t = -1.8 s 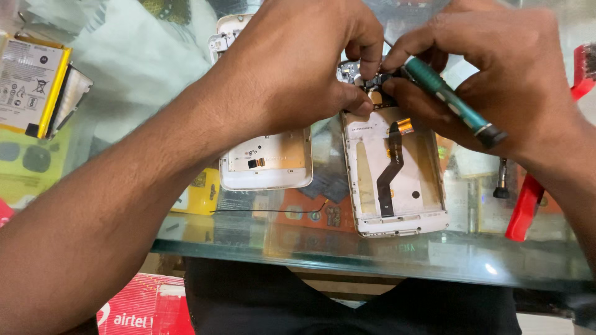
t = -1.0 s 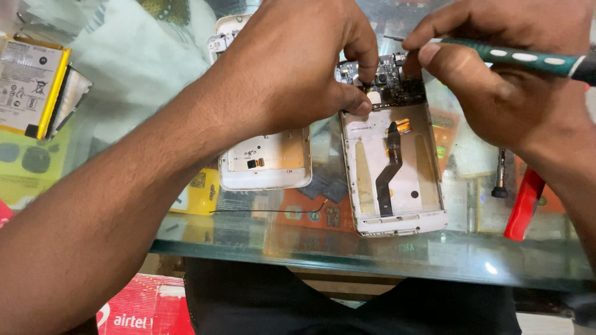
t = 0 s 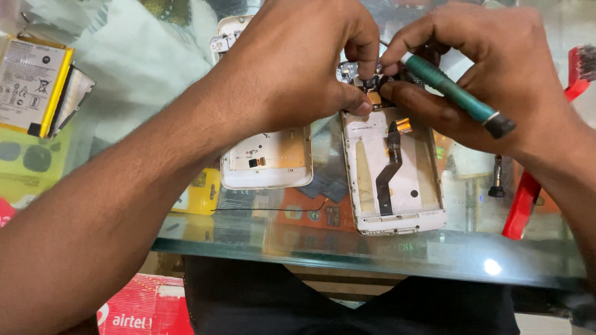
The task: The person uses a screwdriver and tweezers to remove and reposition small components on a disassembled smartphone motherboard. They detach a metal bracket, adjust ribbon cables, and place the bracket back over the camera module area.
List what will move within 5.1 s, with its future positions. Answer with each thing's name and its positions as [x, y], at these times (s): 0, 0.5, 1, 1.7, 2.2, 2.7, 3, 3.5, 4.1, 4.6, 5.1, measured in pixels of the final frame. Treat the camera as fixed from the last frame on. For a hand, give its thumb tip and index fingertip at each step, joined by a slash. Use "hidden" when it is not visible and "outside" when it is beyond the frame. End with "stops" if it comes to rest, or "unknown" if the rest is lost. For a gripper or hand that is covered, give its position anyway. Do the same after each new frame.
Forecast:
green-handled precision screwdriver: [450, 90] [450, 94] [456, 96] [454, 91] [462, 82] [460, 80] [459, 80] [458, 82] [455, 80] stops
left hand: [366, 109]/[356, 78] [369, 106]/[360, 75] [369, 108]/[355, 74] [367, 110]/[350, 77] [370, 109]/[360, 77] [370, 110]/[362, 82] [371, 111]/[369, 79] [359, 102]/[370, 78] [361, 113]/[360, 84] [367, 112]/[374, 77] [366, 114]/[373, 77]

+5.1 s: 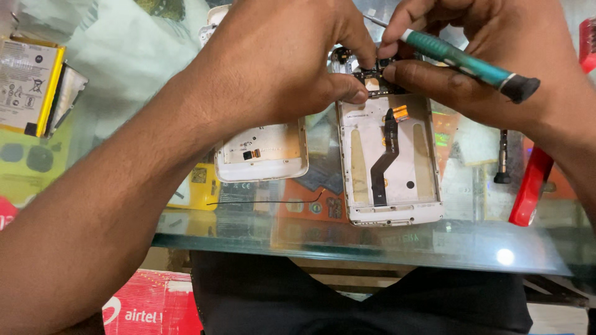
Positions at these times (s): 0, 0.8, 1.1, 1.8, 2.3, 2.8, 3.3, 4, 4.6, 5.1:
green-handled precision screwdriver: [455, 58] [459, 53] [457, 53] [459, 50] [463, 49] [467, 41] [501, 38] [498, 42] stops
right hand: [391, 71]/[395, 43] [389, 68]/[393, 36] [385, 72]/[392, 42] [392, 68]/[394, 39] [391, 70]/[398, 41] [398, 69]/[402, 42] [421, 58]/[425, 44] [410, 61]/[419, 47] [414, 62]/[423, 50] [418, 64]/[428, 55]

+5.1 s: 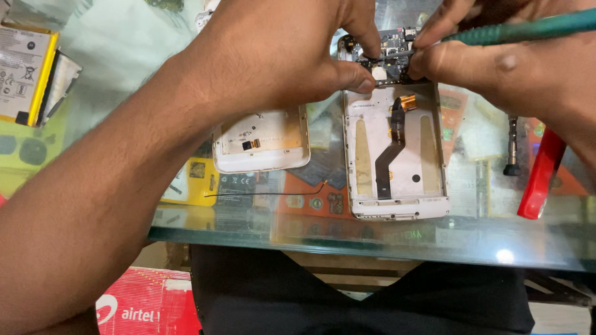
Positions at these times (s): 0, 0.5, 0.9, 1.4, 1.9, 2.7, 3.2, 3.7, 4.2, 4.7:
green-handled precision screwdriver: [503, 33] [511, 31] [511, 35] [514, 32] [514, 30] outside outside outside outside outside
left hand: [369, 90]/[368, 54] [366, 90]/[364, 61] [365, 93]/[364, 53] [365, 93]/[368, 54] [370, 90]/[374, 52] [365, 95]/[373, 58] [366, 87]/[385, 54] [360, 90]/[371, 63] [363, 92]/[383, 41] [367, 91]/[399, 22]
right hand: [422, 56]/[432, 47] [417, 50]/[431, 36] [425, 48]/[436, 39] [426, 46]/[442, 39] [431, 50]/[437, 35] [471, 1]/[451, 19] [515, 35]/[458, 23] [471, 5]/[452, 23] [492, 14]/[464, 26] [495, 11]/[463, 4]

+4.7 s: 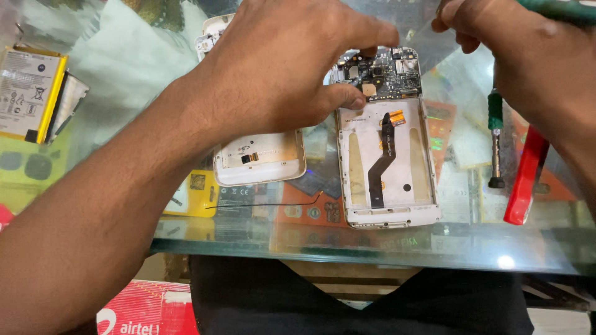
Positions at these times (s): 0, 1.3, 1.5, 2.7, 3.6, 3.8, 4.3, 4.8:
green-handled precision screwdriver: [545, 6] [505, 5] outside [509, 19] outside outside [523, 18] [516, 33]
small black camera module with orange flex connector: [250, 158] [250, 158] [250, 158] [260, 141] hidden hidden [395, 47] [391, 38]
right hand: [477, 30]/[446, 24] [437, 16]/[428, 4] [435, 7]/[428, 2] [429, 12]/[431, 3] [442, 7]/outside outside [421, 30]/[447, 8] [406, 37]/[428, 19]

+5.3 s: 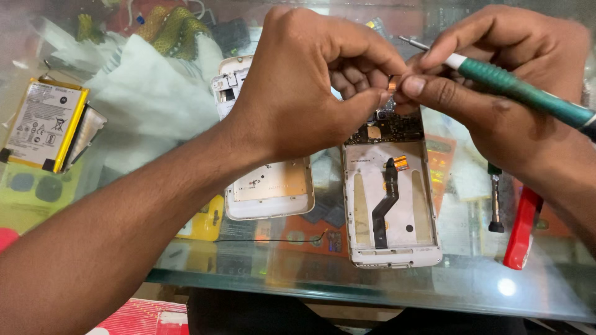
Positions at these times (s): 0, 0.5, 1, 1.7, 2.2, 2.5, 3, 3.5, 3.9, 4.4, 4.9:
green-handled precision screwdriver: [512, 87] [517, 88] [520, 106] [525, 110] [522, 114] [522, 117] [520, 117] [518, 120] [520, 118] [515, 123] [514, 122]
small black camera module with orange flex connector: [392, 85] [382, 68] [384, 75] [385, 77] [384, 78] [386, 79] stops
left hand: [385, 75]/[403, 75] [379, 79]/[375, 58] [387, 80]/[376, 68] [394, 81]/[381, 71] [389, 81]/[377, 74] [391, 85]/[378, 75] [387, 84]/[376, 76] stops
right hand: [413, 78]/[431, 67] [431, 83]/[428, 71] [422, 86]/[449, 84] [427, 86]/[453, 82] [423, 86]/[449, 84] [423, 89]/[449, 87] [423, 87]/[453, 85] [425, 97]/[449, 91] [426, 95]/[446, 88] [425, 94]/[453, 88] [425, 100]/[449, 92]

